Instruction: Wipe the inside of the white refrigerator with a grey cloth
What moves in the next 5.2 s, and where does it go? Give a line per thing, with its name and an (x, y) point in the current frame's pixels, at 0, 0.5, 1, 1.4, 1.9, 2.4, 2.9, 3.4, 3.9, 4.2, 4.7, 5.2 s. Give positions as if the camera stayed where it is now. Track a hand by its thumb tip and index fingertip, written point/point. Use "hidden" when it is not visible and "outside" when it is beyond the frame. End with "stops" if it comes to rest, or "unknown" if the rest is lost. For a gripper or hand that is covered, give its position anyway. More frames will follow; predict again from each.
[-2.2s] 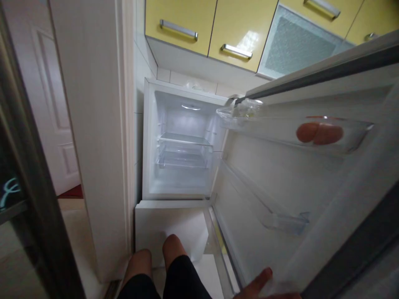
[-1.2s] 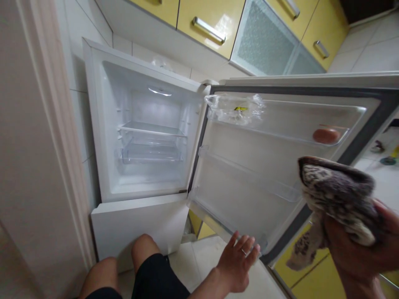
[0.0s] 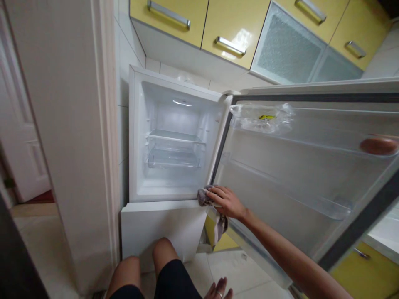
grey patterned cloth: (211, 204) (205, 215) (240, 240) (284, 255) (270, 201) (225, 182) (220, 200) (227, 208) (237, 219) (262, 237) (285, 237) outside
left hand: outside/(237, 288) outside outside outside outside outside outside outside outside stops
right hand: (215, 202)/(207, 192) (200, 213)/(194, 211) (242, 251)/(233, 243) (293, 250)/(285, 233) (276, 201)/(281, 190) (227, 182)/(225, 174) (224, 200)/(220, 191) (227, 206)/(220, 200) (240, 217)/(228, 214) (267, 236)/(252, 232) (294, 241)/(287, 227) outside

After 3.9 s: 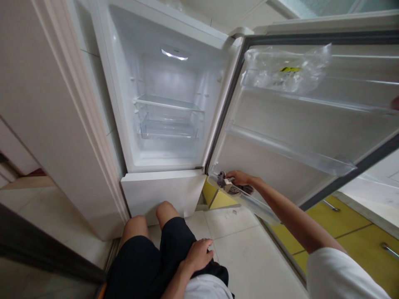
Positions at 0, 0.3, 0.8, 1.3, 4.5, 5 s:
grey patterned cloth: (233, 184) (254, 198) (276, 198) (322, 247) outside (349, 199)
right hand: (236, 183)/(225, 181) (259, 198)/(245, 195) (284, 201)/(279, 190) (336, 240)/(353, 239) outside (376, 192)/outside

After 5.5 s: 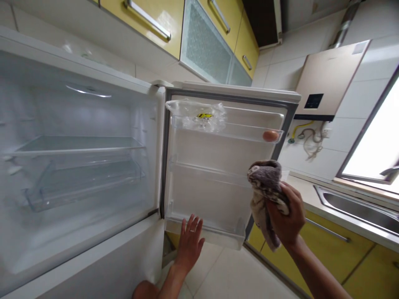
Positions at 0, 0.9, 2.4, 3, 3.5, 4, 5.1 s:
grey patterned cloth: (266, 195) (173, 176) (231, 178) (258, 171) (264, 162) (186, 149) (244, 194)
white refrigerator door: (219, 164) (223, 169) (223, 167) (220, 167) (219, 167) (221, 173) (220, 167)
left hand: (199, 237)/(202, 220) (203, 242)/(202, 223) (201, 244)/(201, 223) (200, 244)/(201, 222) (201, 246)/(201, 221) (204, 250)/(201, 223) (201, 244)/(201, 220)
right hand: (267, 197)/(278, 185) (146, 170)/(150, 165) (246, 168)/(226, 170) (275, 164)/(266, 158) (276, 147)/(282, 130) (185, 129)/(176, 117) (258, 186)/(258, 175)

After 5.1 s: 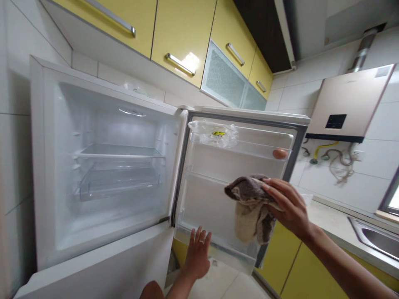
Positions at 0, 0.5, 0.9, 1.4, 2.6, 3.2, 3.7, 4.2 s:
grey patterned cloth: (252, 205) (290, 199) (279, 224) (281, 275) (152, 260) (93, 270) (127, 252) (141, 225)
white refrigerator door: (232, 180) (231, 181) (232, 178) (234, 178) (174, 181) stops
left hand: (210, 259)/(210, 234) (213, 260)/(211, 234) (213, 260)/(211, 233) (214, 263)/(212, 233) (154, 264)/(128, 253) (104, 273)/(49, 298) (116, 260)/(118, 253) (89, 252)/(100, 247)
right hand: (267, 199)/(264, 187) (305, 189)/(306, 178) (289, 217)/(288, 206) (288, 255)/(281, 247) (160, 257)/(163, 234) (124, 285)/(127, 265) (118, 271)/(138, 241) (137, 221)/(147, 214)

